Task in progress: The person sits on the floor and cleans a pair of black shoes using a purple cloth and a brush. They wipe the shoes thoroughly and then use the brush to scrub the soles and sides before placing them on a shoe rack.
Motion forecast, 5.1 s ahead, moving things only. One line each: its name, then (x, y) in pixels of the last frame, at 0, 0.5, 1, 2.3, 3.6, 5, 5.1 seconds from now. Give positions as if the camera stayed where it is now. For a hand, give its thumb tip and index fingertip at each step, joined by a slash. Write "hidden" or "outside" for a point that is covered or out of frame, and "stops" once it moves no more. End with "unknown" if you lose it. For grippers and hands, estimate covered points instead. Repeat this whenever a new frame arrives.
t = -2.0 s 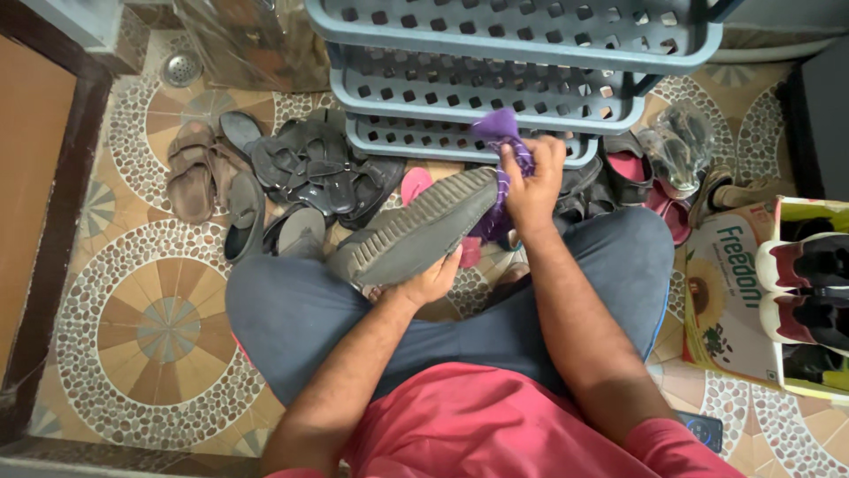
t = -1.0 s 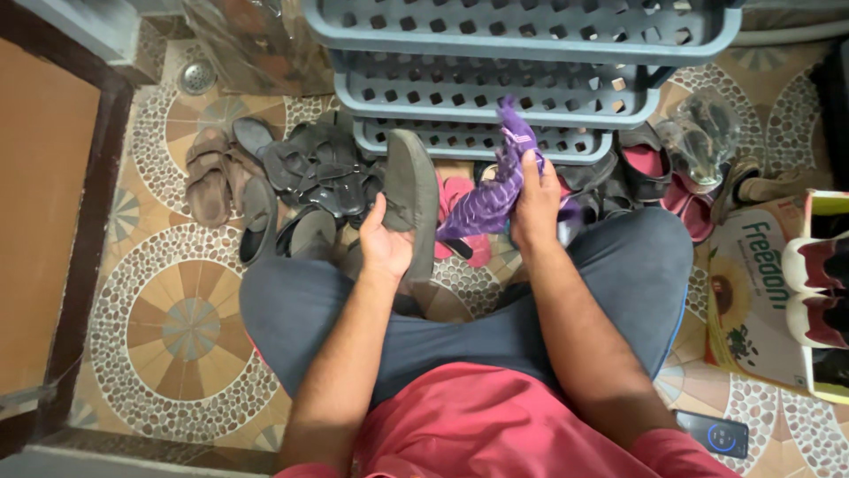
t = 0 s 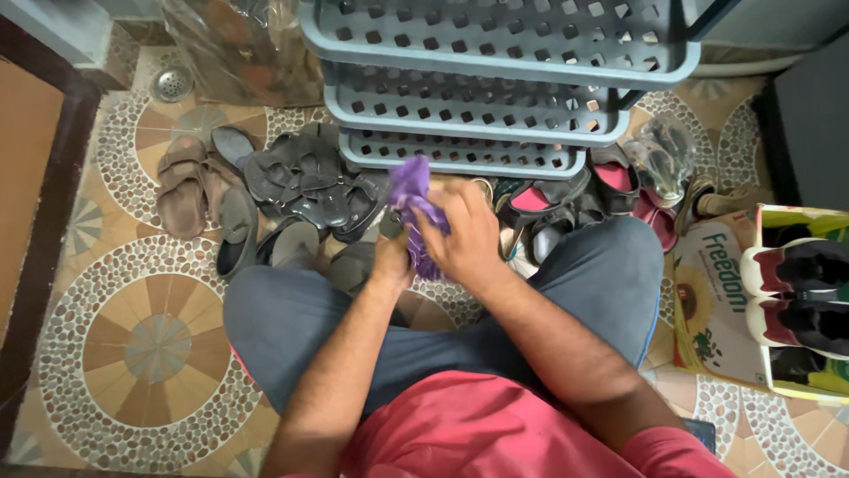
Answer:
dark grey loafer with metal buckle: (394, 223) (393, 240) (393, 231) (389, 237) (378, 199) stops
purple striped cloth: (415, 212) (442, 246) (442, 219) (385, 204) (447, 281) (431, 217) (428, 225)
left hand: (415, 223)/(412, 200) (432, 239)/(435, 225) (415, 229)/(416, 219) (385, 216)/(399, 203) (393, 209)/(389, 193) (374, 212)/(396, 194) (380, 213)/(385, 195)
right hand: (418, 213)/(433, 198) (425, 201)/(436, 188) (450, 221)/(459, 203) (397, 232)/(404, 208) (436, 237)/(450, 217) (426, 258)/(421, 235) (439, 269)/(433, 246)

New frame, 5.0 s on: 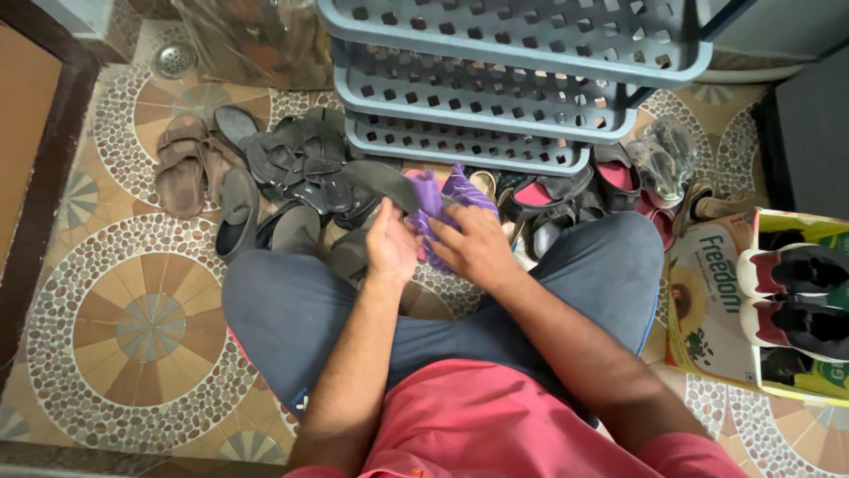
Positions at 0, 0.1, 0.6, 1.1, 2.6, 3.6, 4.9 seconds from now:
dark grey loafer with metal buckle: (387, 185) (386, 188) (386, 231) (393, 216) (389, 216) (400, 204) (468, 171)
purple striped cloth: (440, 206) (437, 214) (411, 217) (416, 206) (417, 228) (429, 285) (458, 256)
left hand: (381, 199)/(404, 182) (387, 200)/(392, 182) (407, 212)/(421, 204) (396, 214)/(412, 202) (351, 216)/(373, 191) (398, 216)/(405, 210) (419, 213)/(407, 197)
right hand: (433, 247)/(430, 224) (445, 259)/(440, 236) (423, 229)/(427, 210) (421, 232)/(428, 214) (417, 246)/(418, 226) (447, 227)/(438, 230) (471, 213)/(466, 196)

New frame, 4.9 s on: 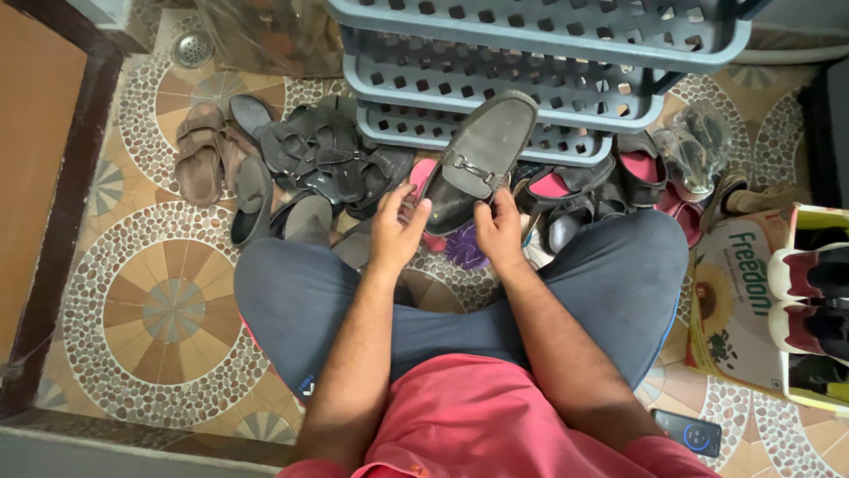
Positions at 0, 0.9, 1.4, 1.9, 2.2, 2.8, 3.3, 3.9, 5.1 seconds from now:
dark grey loafer with metal buckle: (478, 159) (455, 179) (461, 190) (471, 189) (457, 175) (458, 181) (471, 183) (471, 177) (466, 173)
purple striped cloth: (466, 247) (481, 179) (464, 253) (473, 253) (471, 236) (462, 215) (470, 210) (461, 237) (464, 238)
left hand: (426, 202)/(414, 186) (418, 210)/(414, 197) (423, 216)/(418, 202) (437, 212)/(433, 199) (430, 203)/(419, 196) (434, 209)/(427, 206) (443, 215)/(440, 206) stops
right hand: (480, 203)/(476, 185) (460, 198)/(483, 161) (463, 219)/(459, 200) (490, 211)/(465, 209) (500, 206)/(478, 194) (444, 244)/(455, 204) (455, 227)/(465, 202) (472, 206)/(469, 201) (461, 211)/(479, 209)

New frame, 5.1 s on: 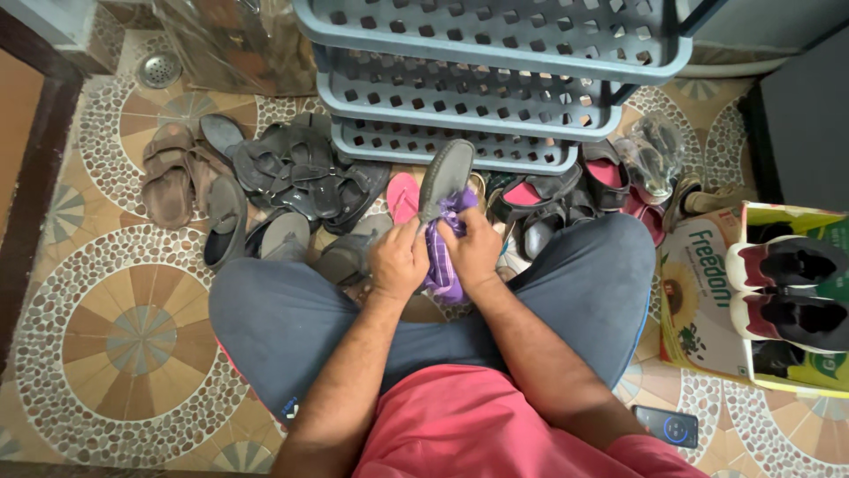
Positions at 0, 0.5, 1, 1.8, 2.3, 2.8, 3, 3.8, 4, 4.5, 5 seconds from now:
dark grey loafer with metal buckle: (443, 186) (431, 186) (421, 205) (407, 212) (396, 213) (428, 202) (432, 201) (404, 198) (414, 206) (427, 242) (436, 242)
purple striped cloth: (444, 250) (442, 275) (480, 192) (452, 212) (432, 239) (451, 216) (454, 218) (438, 271) (457, 228) (449, 253) (454, 242)
left hand: (422, 232)/(419, 217) (406, 223)/(402, 209) (397, 218)/(389, 208) (411, 219)/(389, 210) (400, 218)/(383, 215) (445, 242)/(434, 237) (451, 249)/(444, 245) (405, 231)/(403, 219) (403, 228)/(397, 198) (422, 242)/(403, 202) (428, 243)/(406, 198)
right hand: (440, 223)/(457, 220) (433, 246)/(427, 246) (492, 199)/(497, 177) (436, 232)/(451, 195) (435, 248)/(433, 228) (445, 226)/(467, 189) (443, 214)/(457, 206) (442, 247)/(452, 217) (464, 213)/(478, 198) (455, 218)/(456, 203) (459, 208)/(460, 192)

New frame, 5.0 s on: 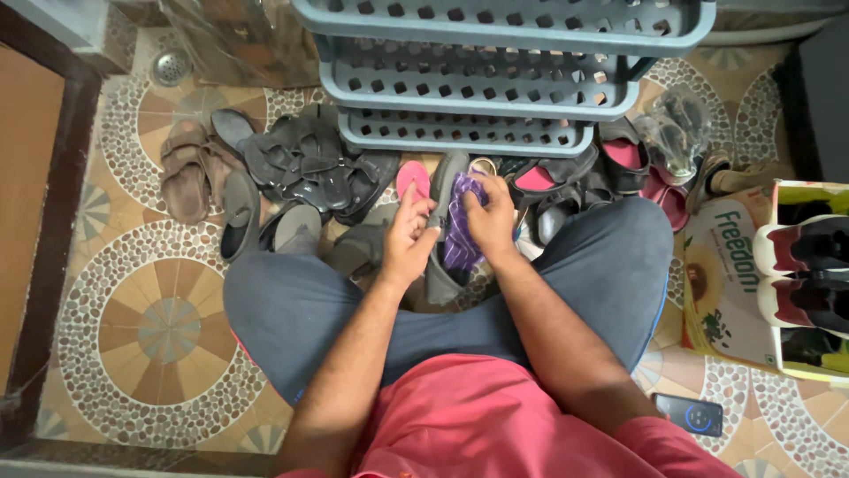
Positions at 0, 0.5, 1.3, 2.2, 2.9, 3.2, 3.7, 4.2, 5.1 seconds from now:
dark grey loafer with metal buckle: (443, 228) (443, 216) (410, 189) (416, 197) (426, 212) (416, 200) (392, 191) (402, 194) (441, 208)
purple striped cloth: (462, 228) (499, 194) (466, 223) (493, 223) (445, 185) (473, 218) (477, 212) (481, 270) (496, 245)
left hand: (435, 230)/(412, 184) (421, 219)/(403, 183) (406, 208)/(370, 172) (394, 205)/(425, 189) (415, 219)/(429, 203) (396, 210)/(416, 193) (368, 200)/(399, 188) (402, 226)/(406, 199) (420, 235)/(444, 211)
right hand: (466, 194)/(467, 177) (513, 160)/(522, 147) (450, 213)/(450, 192) (491, 189)/(491, 174) (453, 206)/(449, 169) (469, 206)/(474, 183) (479, 211)/(474, 174) (444, 242)/(439, 230) (428, 243)/(421, 224)

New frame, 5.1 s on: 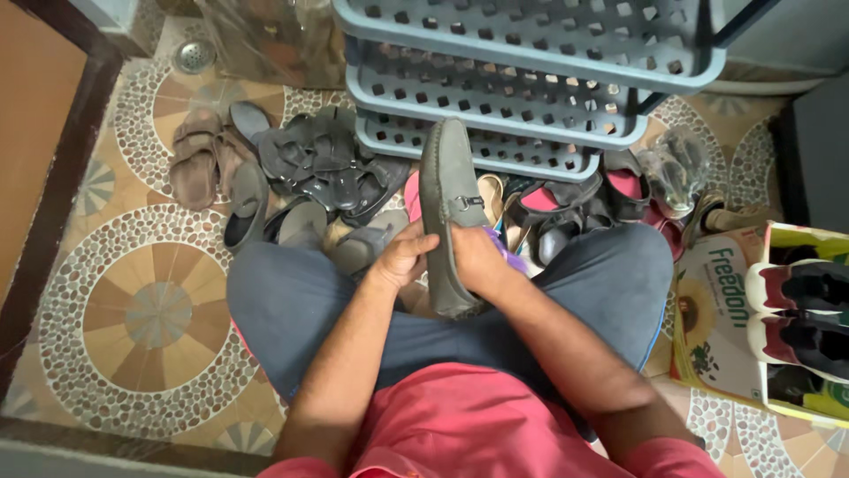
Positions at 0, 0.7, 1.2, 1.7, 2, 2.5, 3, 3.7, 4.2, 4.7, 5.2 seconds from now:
dark grey loafer with metal buckle: (452, 212) (449, 216) (444, 191) (456, 198) (439, 190) (483, 218) (392, 176) (414, 186) (445, 190) (449, 206) (432, 199)
purple striped cloth: (504, 252) (451, 261) (453, 234) (513, 225) (454, 230) (473, 303) (550, 244) (457, 188) (502, 218) (508, 236) (492, 216)
left hand: (431, 237)/(454, 217) (416, 217)/(445, 207) (413, 205)/(436, 203) (425, 210)/(442, 211) (411, 204)/(430, 196) (444, 225)/(447, 188) (361, 194)/(396, 174) (385, 188)/(423, 187) (417, 205)/(435, 189) (419, 216)/(438, 197) (409, 202)/(425, 194)
right hand: (437, 246)/(432, 227) (456, 291)/(434, 270) (448, 254)/(439, 236) (457, 231)/(456, 226) (447, 257)/(439, 239) (466, 264)/(452, 259) (566, 214)/(543, 200) (465, 241)/(470, 212) (441, 234)/(426, 207) (437, 222)/(434, 205) (455, 261)/(449, 251)

